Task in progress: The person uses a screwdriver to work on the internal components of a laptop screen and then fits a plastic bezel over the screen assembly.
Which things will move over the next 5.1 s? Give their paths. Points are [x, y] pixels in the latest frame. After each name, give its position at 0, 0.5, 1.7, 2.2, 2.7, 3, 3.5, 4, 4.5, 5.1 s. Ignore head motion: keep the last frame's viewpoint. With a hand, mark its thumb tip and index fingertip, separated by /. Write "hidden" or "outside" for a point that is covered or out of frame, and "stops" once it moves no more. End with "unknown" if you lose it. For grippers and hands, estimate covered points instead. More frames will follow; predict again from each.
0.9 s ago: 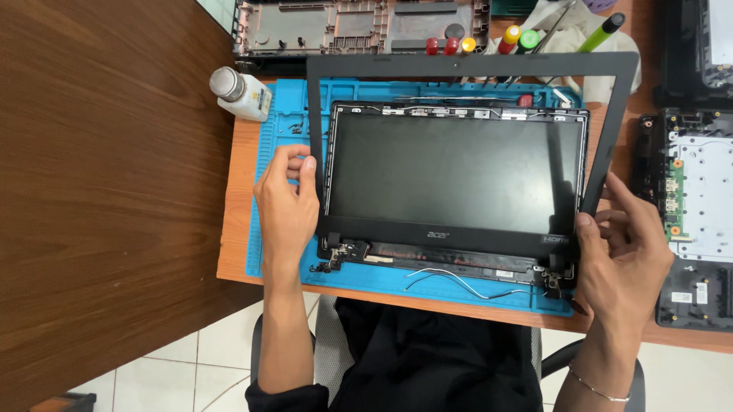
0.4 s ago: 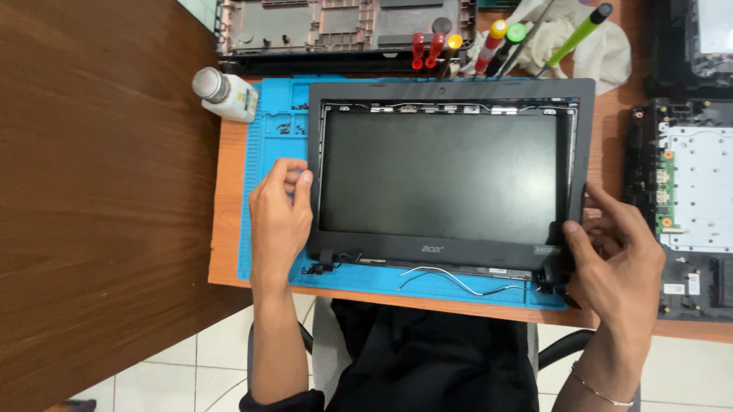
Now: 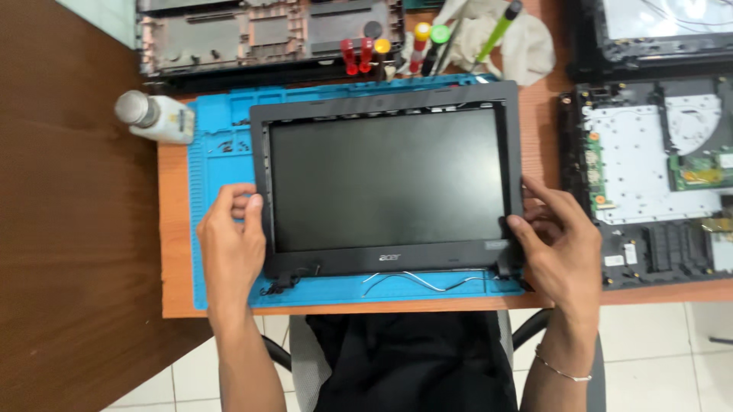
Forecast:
white and black antenna wires: [424, 283] [424, 283] [421, 285] [422, 287] [413, 286] [412, 284] [405, 286] [401, 285] stops
left hand: [256, 196]/[252, 191] [257, 197]/[254, 192] [381, 281]/[401, 269] [389, 277]/[399, 259] [379, 277]/[396, 256] [368, 274]/[393, 253] [385, 287]/[395, 251] [380, 279]/[393, 238] [352, 286]/[394, 234] [350, 284]/[391, 232]
right hand: [509, 221]/[523, 179] [508, 221]/[521, 180] [447, 310]/[441, 296] [439, 309]/[439, 293] [430, 310]/[423, 284] [425, 309]/[418, 281] [424, 312]/[412, 289] [422, 317]/[404, 286] [415, 320]/[397, 281] [412, 312]/[406, 289]

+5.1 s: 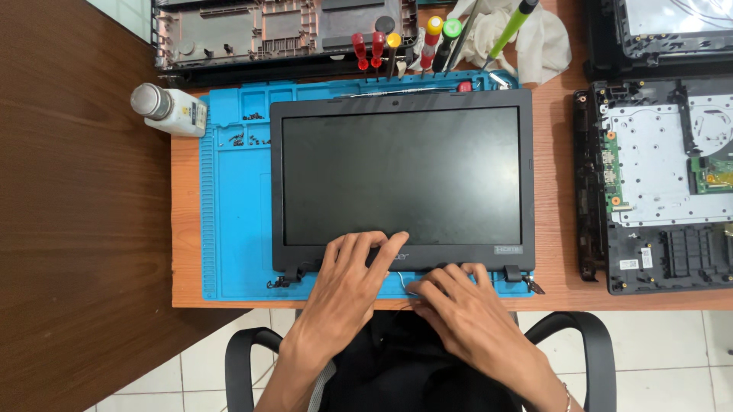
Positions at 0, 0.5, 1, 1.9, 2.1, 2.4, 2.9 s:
white and black antenna wires: [407, 288] [414, 293] [414, 290] [469, 307] stops
left hand: [357, 282]/[399, 232] [357, 284]/[398, 232] [356, 284]/[398, 235] [419, 273]/[424, 247] [442, 275]/[456, 252] [448, 271]/[460, 252] [425, 248]/[436, 228]
right hand: [418, 312]/[412, 289] [454, 310]/[437, 290] [453, 321]/[422, 286] [557, 246]/[553, 217] [549, 231]/[552, 199] [544, 226]/[550, 205] [549, 172]/[555, 160]

